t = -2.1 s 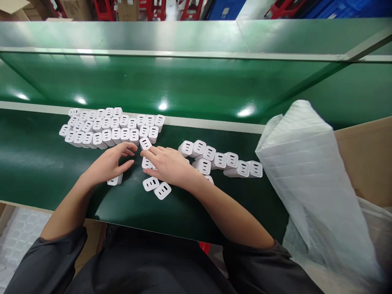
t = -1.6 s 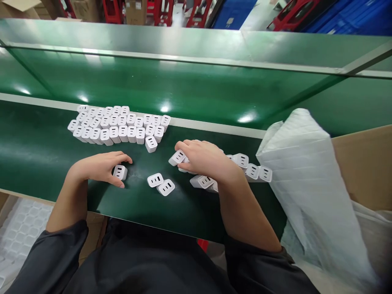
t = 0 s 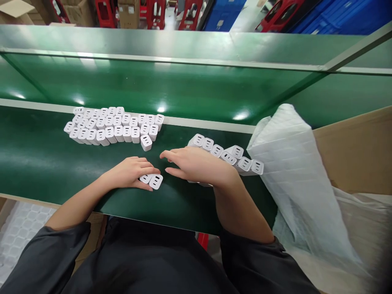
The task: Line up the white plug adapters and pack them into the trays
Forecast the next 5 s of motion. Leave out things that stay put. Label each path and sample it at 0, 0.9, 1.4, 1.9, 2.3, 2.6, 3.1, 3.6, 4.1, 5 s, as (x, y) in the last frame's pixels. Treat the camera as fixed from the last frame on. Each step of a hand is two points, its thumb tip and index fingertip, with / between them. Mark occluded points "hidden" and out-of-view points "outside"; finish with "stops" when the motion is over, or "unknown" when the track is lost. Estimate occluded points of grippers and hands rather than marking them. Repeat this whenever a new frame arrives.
white plug adapter: (146, 177) (73, 169) stops
white plug adapter: (156, 181) (86, 167) stops
white plug adapter: (146, 142) (145, 142) (144, 151) (145, 170) (145, 170) (145, 170) (145, 170) (145, 169) (144, 169) (149, 173)
left hand: (155, 190)/(159, 174) (91, 171)/(88, 151) (136, 157)/(134, 136) (132, 163)/(135, 144) (132, 156)/(136, 142) (132, 156)/(137, 143) (132, 155)/(138, 143) (132, 154)/(138, 141) (130, 150)/(133, 130) (133, 157)/(137, 146)
right hand: (169, 168)/(164, 161) (147, 153)/(142, 129) (147, 157)/(139, 136) (146, 179)/(143, 154) (171, 157)/(174, 148) (175, 162)/(173, 149) (173, 158)/(170, 146) (151, 184)/(144, 175) (148, 185)/(141, 175) (154, 177)/(150, 167)

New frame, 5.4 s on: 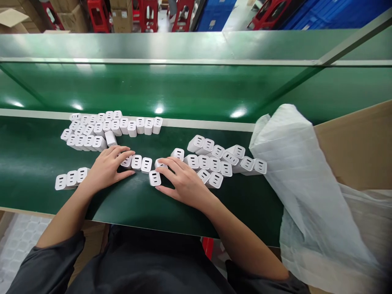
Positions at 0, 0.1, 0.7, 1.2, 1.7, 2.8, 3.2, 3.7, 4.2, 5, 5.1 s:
white plug adapter: (155, 178) (154, 178) (154, 177) (160, 184) (160, 184) (160, 185) (150, 182) (160, 179) stops
white plug adapter: (146, 165) (146, 165) (140, 176) (150, 179) (151, 179) (149, 179) (138, 178) (146, 177) stops
white plug adapter: (160, 164) (160, 164) (165, 177) hidden hidden hidden (158, 185) (168, 182) stops
white plug adapter: (137, 162) (136, 163) (129, 176) (139, 178) (140, 179) (139, 177) (128, 176) (137, 174) stops
white plug adapter: (126, 161) (126, 162) hidden hidden hidden (128, 177) (119, 172) (129, 175) (125, 174) (129, 176) (128, 177)
white plug adapter: hidden hidden (110, 159) (110, 159) (110, 159) (110, 159) (113, 159) (116, 158) (121, 165) (119, 176) (119, 177)
left hand: (134, 170)/(135, 153) (139, 174)/(140, 151) (140, 184)/(141, 169) (146, 186)/(146, 172) (145, 187)/(147, 172) (138, 188)/(141, 169) (128, 184)/(132, 167) (140, 183)/(136, 169) (118, 178)/(128, 158) (112, 186)/(126, 170) (112, 185)/(126, 171)
right hand: (158, 183)/(156, 171) (157, 184)/(155, 167) (158, 184)/(153, 165) (151, 193)/(146, 170) (153, 187)/(146, 166) (149, 187)/(144, 169) (148, 189)/(141, 175) (154, 184)/(147, 172) (154, 185)/(146, 169) stops

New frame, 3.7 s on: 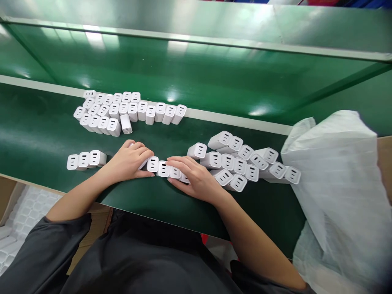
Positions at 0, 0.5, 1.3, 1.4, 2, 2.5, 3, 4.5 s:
white plug adapter: (143, 163) (140, 162) (143, 165) (142, 166) (143, 165) (142, 162) (141, 164) (141, 150)
white plug adapter: (130, 144) (135, 153) (132, 163) (132, 164) (132, 164) (132, 163) (130, 164) (131, 153)
left hand: (155, 174)/(151, 158) (131, 166)/(144, 146) (125, 173)/(140, 158) (125, 172)/(141, 160) (135, 177)/(144, 156) (145, 173)/(142, 160) (142, 171)/(137, 162) (142, 159)/(144, 141)

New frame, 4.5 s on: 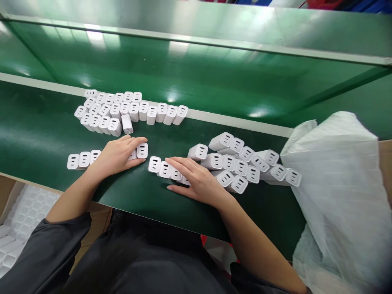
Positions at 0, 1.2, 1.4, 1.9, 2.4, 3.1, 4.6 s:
white plug adapter: (186, 180) (188, 176) (188, 176) (186, 178) (184, 180) (199, 168) (203, 169)
white plug adapter: (142, 150) (170, 139) (192, 140) (209, 137) stops
left hand: (144, 159)/(145, 141) (145, 165)/(145, 136) (149, 173)/(155, 145) (164, 180)/(170, 155) (164, 179)/(166, 160) (162, 175)/(168, 158) (161, 174)/(168, 157)
right hand: (169, 184)/(166, 161) (166, 138)/(164, 131) (191, 133)/(188, 130) (171, 188)/(167, 158) (170, 183)/(169, 157) (195, 174)/(195, 149) (199, 172)/(199, 151)

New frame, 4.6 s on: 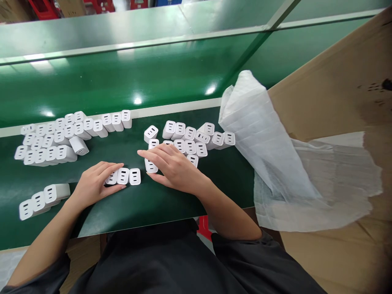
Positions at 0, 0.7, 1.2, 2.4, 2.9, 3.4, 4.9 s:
white plug adapter: (135, 176) (135, 176) (135, 176) (131, 179) (114, 186) (85, 195) (84, 190)
white plug adapter: (123, 176) (123, 176) (122, 176) (120, 180) (105, 187) (70, 199) (70, 195)
white plug adapter: (151, 166) (145, 161) (154, 147) (163, 144) stops
white plug adapter: (112, 176) (111, 177) (111, 178) (108, 183) (95, 191) (56, 206) (57, 199)
white plug adapter: (100, 128) (100, 128) (100, 128) (100, 128) (100, 128) (100, 128) (125, 186)
white plug adapter: (108, 123) (108, 123) (108, 123) (108, 123) (108, 123) (108, 123) (136, 183)
white plug adapter: (117, 122) (117, 122) (117, 122) (117, 122) (117, 122) (117, 122) (146, 181)
white plug adapter: (127, 118) (127, 118) (127, 118) (127, 118) (127, 118) (127, 118) (158, 182)
left hand: (123, 184)/(124, 165) (123, 183)/(123, 166) (123, 183)/(122, 166) (123, 190)/(120, 172) (109, 196)/(104, 178) (77, 206)/(72, 183) (133, 191)/(135, 175)
right hand: (149, 170)/(138, 153) (144, 164)/(137, 157) (154, 151)/(147, 143) (129, 187)/(120, 172) (117, 194)/(105, 180) (96, 168)/(87, 147) (146, 189)/(132, 173)

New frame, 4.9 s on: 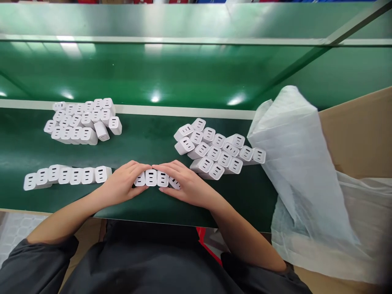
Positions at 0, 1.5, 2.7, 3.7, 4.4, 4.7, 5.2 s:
white plug adapter: (140, 178) (140, 179) (140, 178) (155, 154) (155, 157) (156, 158) (163, 158)
white plug adapter: (151, 177) (151, 178) (151, 177) (165, 153) (170, 156) (169, 159) hidden
white plug adapter: (162, 178) (163, 178) (163, 179) (153, 186) stops
white plug adapter: (174, 182) (176, 184) (175, 182) (165, 188) stops
left hand: (148, 185)/(153, 170) (151, 186)/(153, 168) (149, 185)/(150, 170) (163, 162)/(164, 146) (157, 165)/(158, 151) (157, 164)/(158, 151) (160, 167)/(159, 145)
right hand: (162, 186)/(151, 167) (177, 188)/(160, 163) (163, 188)/(157, 170) (164, 185)/(162, 167) (174, 164)/(165, 153) (174, 165)/(165, 151) (172, 167)/(159, 162)

